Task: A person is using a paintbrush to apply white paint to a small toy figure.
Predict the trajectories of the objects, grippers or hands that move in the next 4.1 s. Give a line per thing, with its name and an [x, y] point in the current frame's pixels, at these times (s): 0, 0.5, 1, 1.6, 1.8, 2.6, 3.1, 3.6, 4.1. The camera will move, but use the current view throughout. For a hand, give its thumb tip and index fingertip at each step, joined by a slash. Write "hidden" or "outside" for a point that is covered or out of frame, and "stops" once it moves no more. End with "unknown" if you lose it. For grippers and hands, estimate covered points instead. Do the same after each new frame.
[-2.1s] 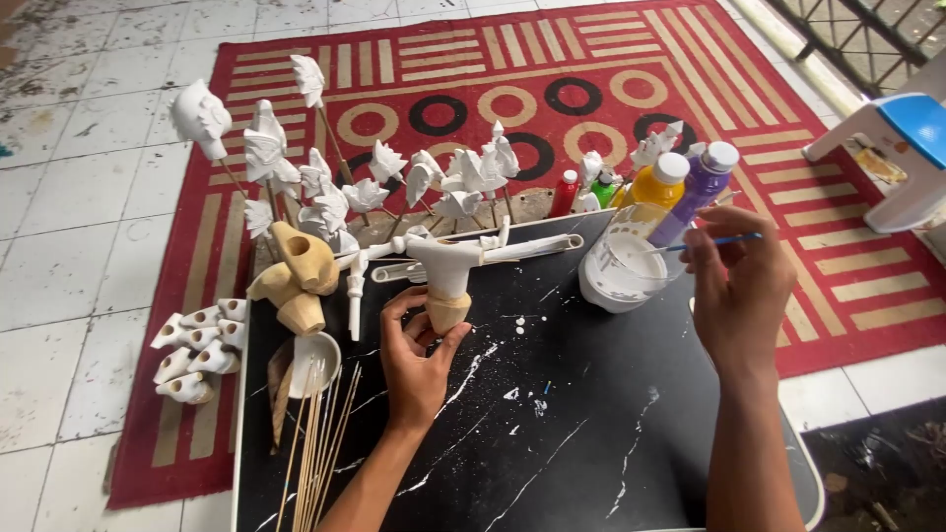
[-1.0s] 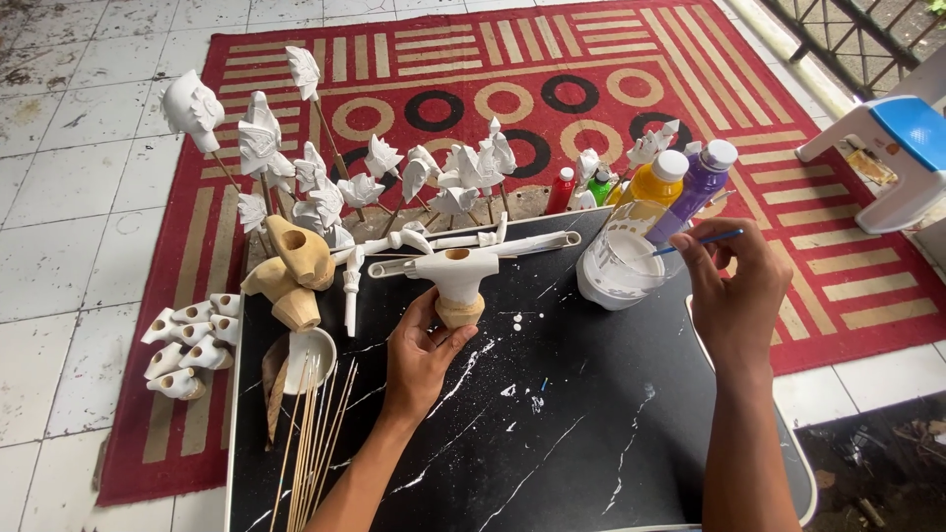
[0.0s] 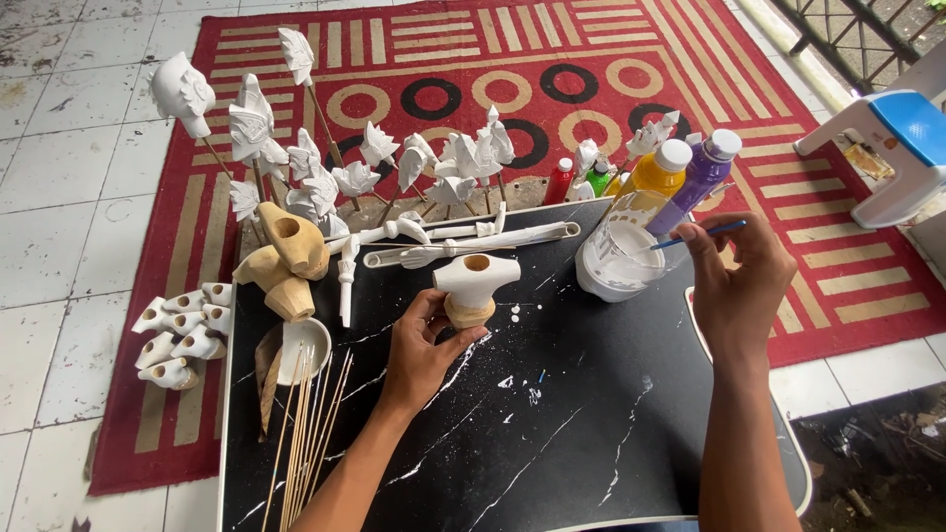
blue-handled paintbrush: [687, 236] [769, 234] [632, 276] [536, 316] [535, 316] [536, 317] [557, 316] [557, 310] [549, 315]
right hand: [679, 220]/[700, 227] [829, 220]/[821, 241] [675, 288]/[689, 283] [562, 332]/[564, 329] [558, 330]/[560, 328] [558, 329]/[558, 327] [579, 328]/[578, 331] [583, 321]/[573, 326] [568, 341]/[554, 346]

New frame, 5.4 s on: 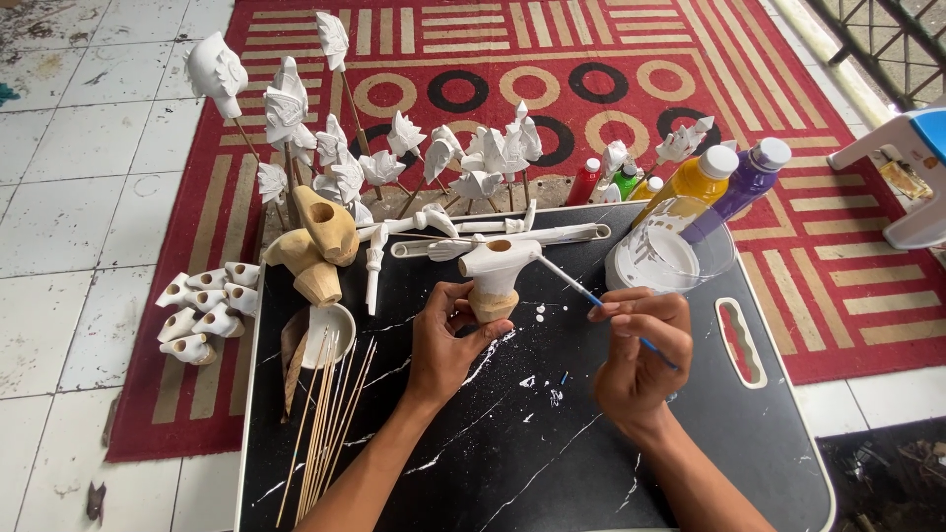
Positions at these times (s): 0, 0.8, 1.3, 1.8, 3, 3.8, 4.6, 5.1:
blue-handled paintbrush: [608, 310] [622, 304] [621, 304] [551, 328] [548, 334] [563, 333] [578, 336] [621, 307]
right hand: [635, 321]/[617, 324] [658, 321]/[643, 320] [650, 318]/[633, 321] [573, 349]/[567, 351] [567, 351]/[553, 359] [581, 353]/[577, 355] [603, 354]/[600, 356] [648, 323]/[630, 324]

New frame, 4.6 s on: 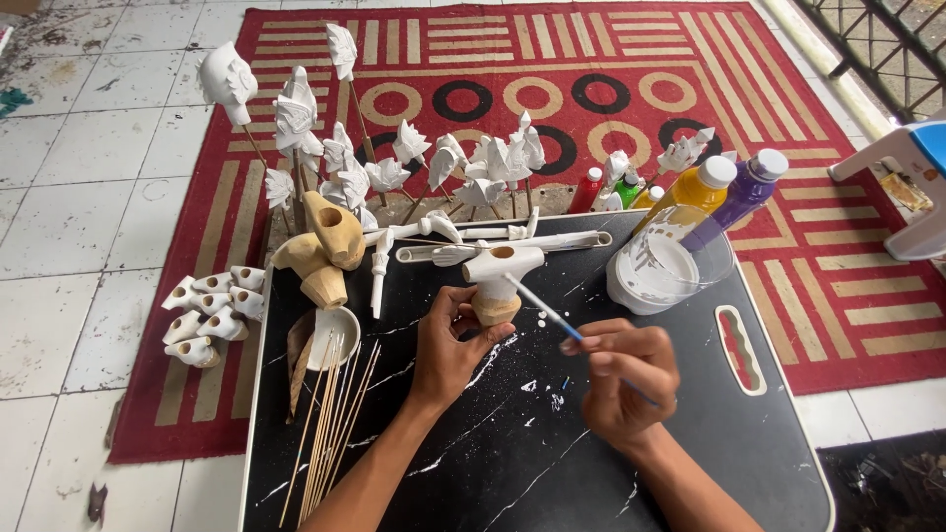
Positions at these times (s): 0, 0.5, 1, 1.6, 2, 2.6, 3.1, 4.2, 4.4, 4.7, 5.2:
blue-handled paintbrush: [579, 338] [622, 311] [556, 336] [549, 343] [588, 313] [580, 316] [569, 336] [557, 329] [589, 313] [597, 319] [562, 328]
right hand: [604, 357]/[601, 358] [648, 327]/[630, 327] [583, 361]/[576, 358] [570, 366]/[557, 366] [612, 341]/[588, 330] [602, 335]/[587, 336] [591, 362]/[577, 360] [583, 351]/[568, 349] [612, 332]/[597, 331] [620, 335]/[602, 338] [583, 352]/[567, 348]

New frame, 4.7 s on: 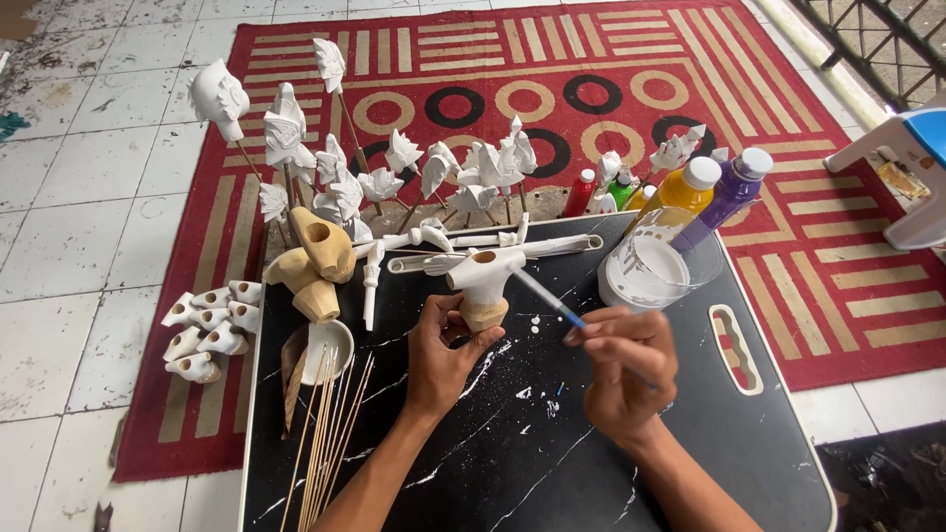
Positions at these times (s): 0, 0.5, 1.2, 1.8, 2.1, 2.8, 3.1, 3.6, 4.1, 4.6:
blue-handled paintbrush: [582, 325] [548, 335] [564, 320] [542, 329] [549, 307] [570, 301] [582, 313] [574, 305] [554, 315] [549, 322]
right hand: [606, 340]/[588, 344] [569, 359]/[554, 356] [582, 338]/[556, 342] [567, 344]/[560, 344] [581, 310]/[580, 303] [605, 296]/[613, 293] [616, 315]/[621, 310] [606, 308]/[592, 308] [587, 322]/[573, 317] [582, 328]/[566, 326]

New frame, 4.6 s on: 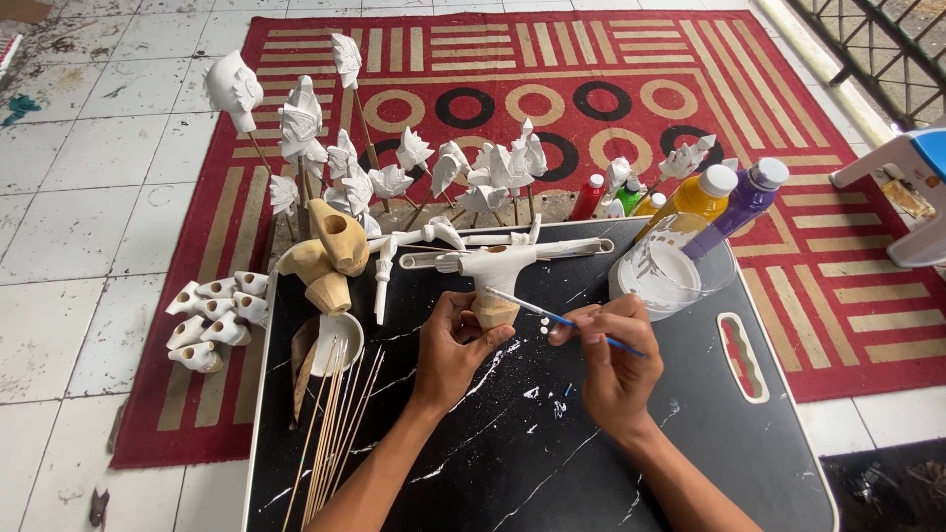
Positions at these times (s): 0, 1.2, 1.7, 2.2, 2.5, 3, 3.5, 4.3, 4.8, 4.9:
blue-handled paintbrush: [565, 321] [596, 317] [604, 310] [591, 311] [595, 326] [610, 317] [584, 317] [601, 309] [584, 314] [590, 317]
right hand: [597, 327]/[582, 325] [630, 327]/[610, 321] [634, 315]/[615, 311] [622, 322]/[605, 319] [625, 341]/[612, 337] [646, 327]/[629, 321] [611, 332]/[589, 329] [628, 326]/[607, 323] [611, 329]/[588, 330] [619, 332]/[602, 330]

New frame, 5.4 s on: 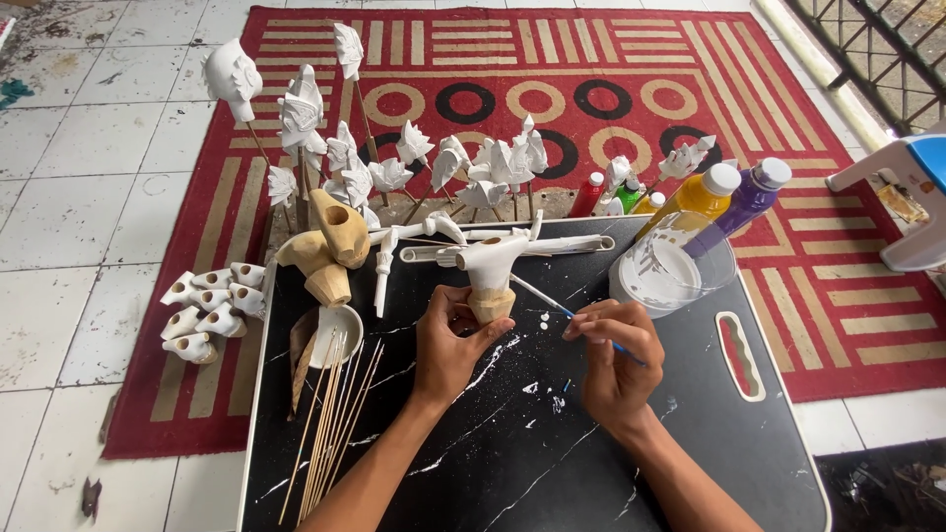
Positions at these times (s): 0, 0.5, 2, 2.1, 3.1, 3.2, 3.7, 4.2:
blue-handled paintbrush: [576, 318] [577, 323] [567, 301] [574, 301] [596, 301] [600, 306] [603, 307] [594, 320]
right hand: [604, 329]/[583, 328] [602, 333]/[579, 333] [604, 298]/[607, 292] [612, 297]/[618, 294] [632, 302]/[622, 302] [642, 303]/[632, 301] [647, 304]/[637, 305] [627, 320]/[618, 317]

